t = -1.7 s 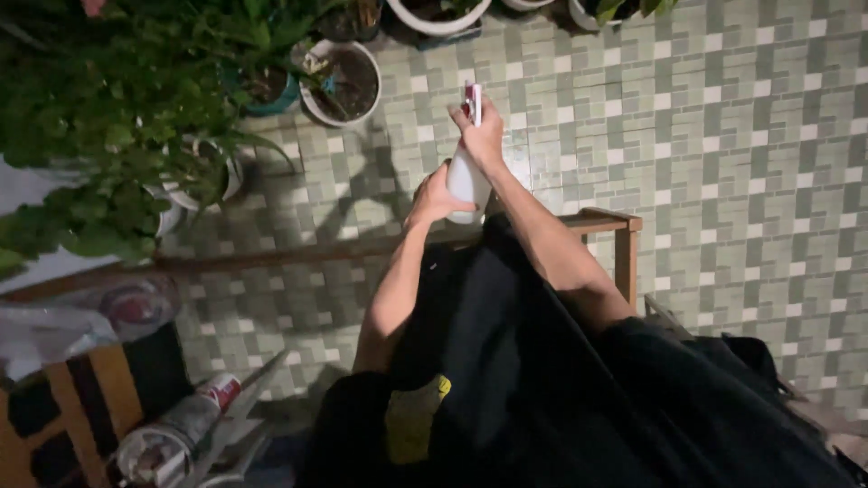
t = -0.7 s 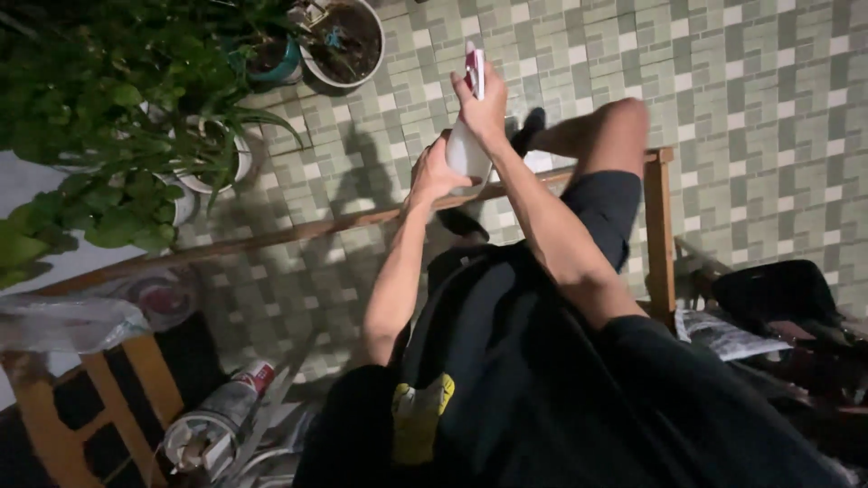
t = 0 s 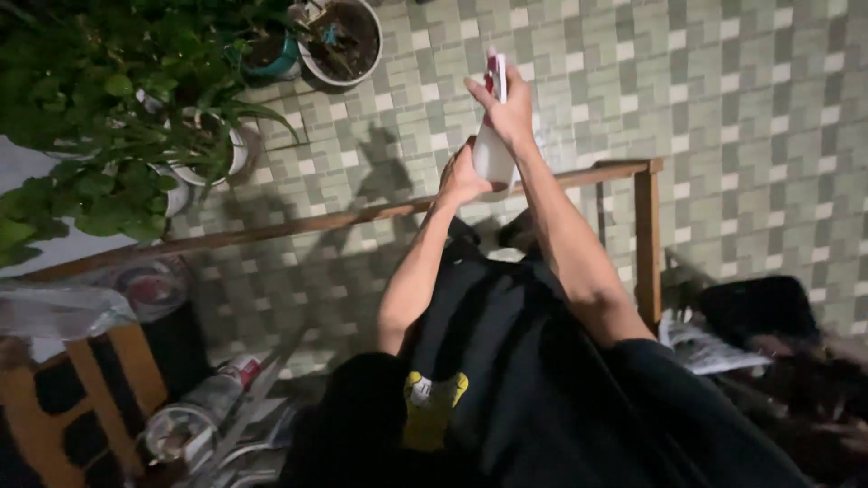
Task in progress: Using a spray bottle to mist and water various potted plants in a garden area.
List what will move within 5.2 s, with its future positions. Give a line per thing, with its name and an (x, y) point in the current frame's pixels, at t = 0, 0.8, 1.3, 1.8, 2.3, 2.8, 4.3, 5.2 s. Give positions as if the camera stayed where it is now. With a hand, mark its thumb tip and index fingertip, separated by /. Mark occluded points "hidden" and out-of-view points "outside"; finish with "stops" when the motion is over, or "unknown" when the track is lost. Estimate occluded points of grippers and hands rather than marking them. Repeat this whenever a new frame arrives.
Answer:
white spray bottle with pink trigger: (496, 133) (529, 105) (510, 93) (530, 107) (556, 137) (667, 114) (721, 115) (712, 115)
left hand: (505, 188)/(481, 140) (543, 154)/(514, 102) (518, 153)/(495, 97) (508, 162)/(511, 99) (534, 186)/(536, 142) (611, 150)/(599, 89) (550, 152)/(538, 149) (566, 156)/(551, 151)
right hand: (472, 82)/(489, 86) (501, 42)/(518, 49) (489, 38)/(507, 48) (542, 43)/(546, 55) (562, 81)/(577, 87) (694, 53)/(695, 59) (723, 60)/(729, 73) (712, 73)/(711, 75)

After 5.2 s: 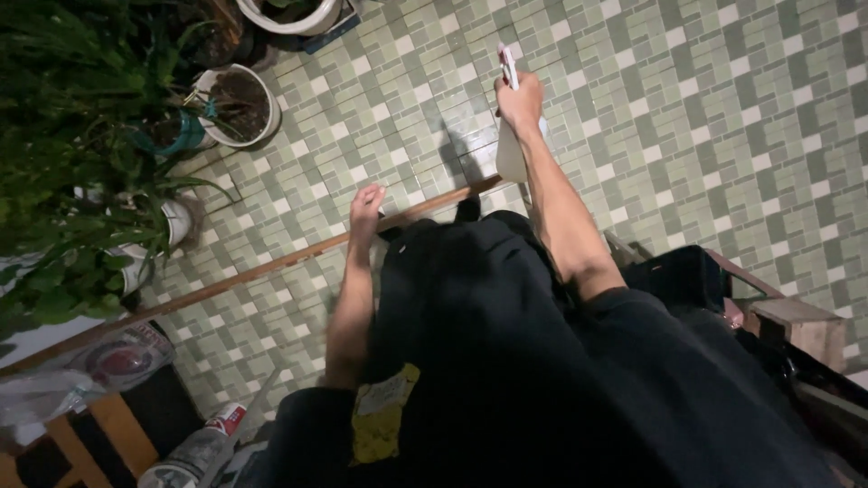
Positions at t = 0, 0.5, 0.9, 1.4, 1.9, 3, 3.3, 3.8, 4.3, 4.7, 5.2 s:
white spray bottle with pink trigger: (513, 125) (511, 122) (512, 117) (486, 89) (436, 136) (242, 261) (211, 261) (232, 266) (228, 271) (194, 292) (170, 302)
left hand: (382, 191)/(380, 186) (381, 196)/(379, 191) (385, 191)/(385, 186) (379, 200)/(377, 194) (383, 201)/(372, 197) (260, 247)/(223, 234) (205, 233)/(183, 235) (202, 234)/(203, 245) (200, 233)/(198, 246) (171, 252)/(169, 264) (149, 260)/(150, 265)
right hand: (499, 88)/(498, 91) (503, 83)/(503, 89) (491, 75)/(500, 86) (460, 50)/(467, 54) (405, 118)/(411, 116) (184, 275)/(206, 255) (210, 299)/(206, 237) (248, 294)/(245, 256) (241, 301)/(241, 263) (203, 321)/(206, 283) (172, 334)/(182, 294)

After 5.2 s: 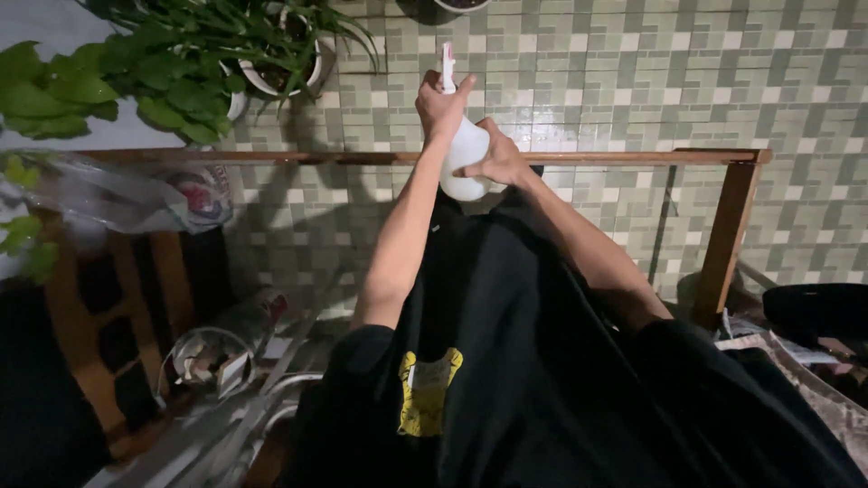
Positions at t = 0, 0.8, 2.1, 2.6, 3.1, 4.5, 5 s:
white spray bottle with pink trigger: (461, 138) (474, 136) (477, 128) (461, 120) (426, 121) (407, 104) (406, 101)
left hand: (470, 76)/(452, 84) (479, 76)/(461, 83) (472, 70)/(459, 82) (448, 66)/(436, 74) (399, 70)/(384, 70) (379, 49)/(361, 60) (377, 45)/(359, 50)
right hand: (459, 175)/(475, 134) (474, 172)/(486, 130) (484, 177)/(501, 133) (477, 170)/(489, 119) (450, 169)/(451, 112) (436, 155)/(435, 92) (434, 152)/(435, 90)

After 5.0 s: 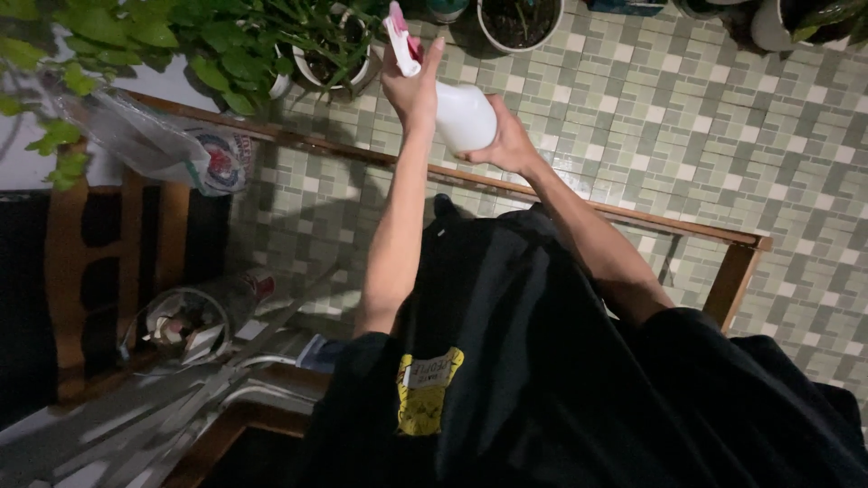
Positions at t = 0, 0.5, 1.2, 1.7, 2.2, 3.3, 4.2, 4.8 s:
left hand: (437, 44)/(418, 45) (441, 47)/(424, 50) (443, 50)/(424, 47) (439, 53)/(420, 51) (437, 55)/(412, 42) (434, 58)/(413, 54) (434, 59)/(415, 59) (425, 63)/(390, 44)

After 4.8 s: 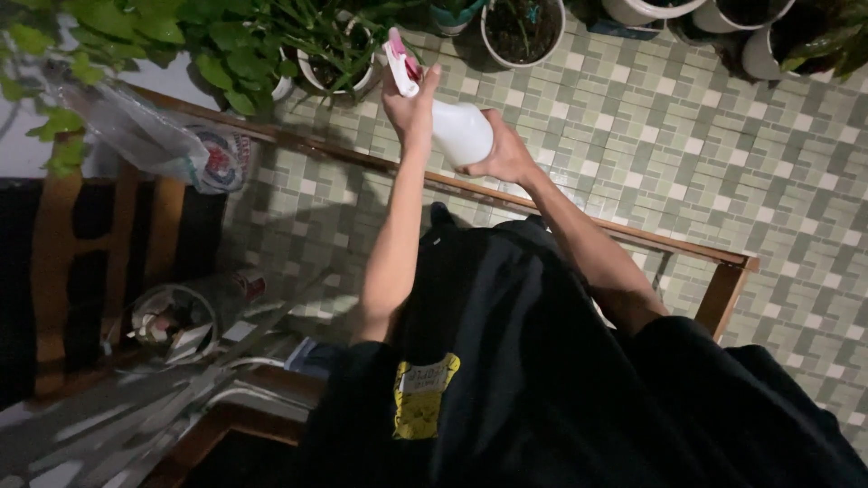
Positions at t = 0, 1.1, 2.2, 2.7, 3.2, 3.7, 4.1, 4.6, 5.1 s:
white spray bottle with pink trigger: (446, 119) (353, 153) (363, 139) (361, 131) (364, 130) (355, 125) (379, 112) (354, 125) (431, 93)
left hand: (432, 68)/(399, 48) (320, 115)/(299, 112) (339, 99)/(317, 95) (334, 89)/(287, 74) (338, 89)/(305, 78) (325, 80)/(300, 73) (428, 143)/(398, 103) (411, 146)/(369, 111) (455, 143)/(429, 81)
right hand: (460, 171)/(472, 116) (390, 187)/(381, 137) (394, 180)/(392, 127) (394, 173)/(395, 119) (393, 173)/(393, 117) (390, 167)/(383, 112) (390, 135)/(400, 94) (316, 124)/(307, 98) (391, 89)/(405, 69)

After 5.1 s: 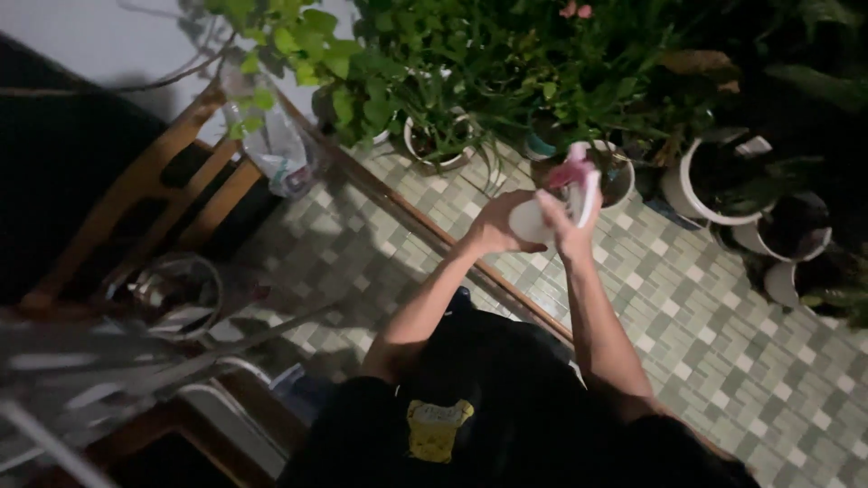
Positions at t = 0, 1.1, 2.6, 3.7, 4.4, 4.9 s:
white spray bottle with pink trigger: (553, 207) (673, 264) outside outside outside outside
left hand: (550, 252)/(547, 196) (538, 250)/(542, 199) (594, 267)/(601, 258) (623, 322)/(623, 313) (616, 313)/(616, 305) (659, 303)/(661, 292)
right hand: (531, 193)/(547, 183) (774, 237)/(750, 217) outside outside outside outside

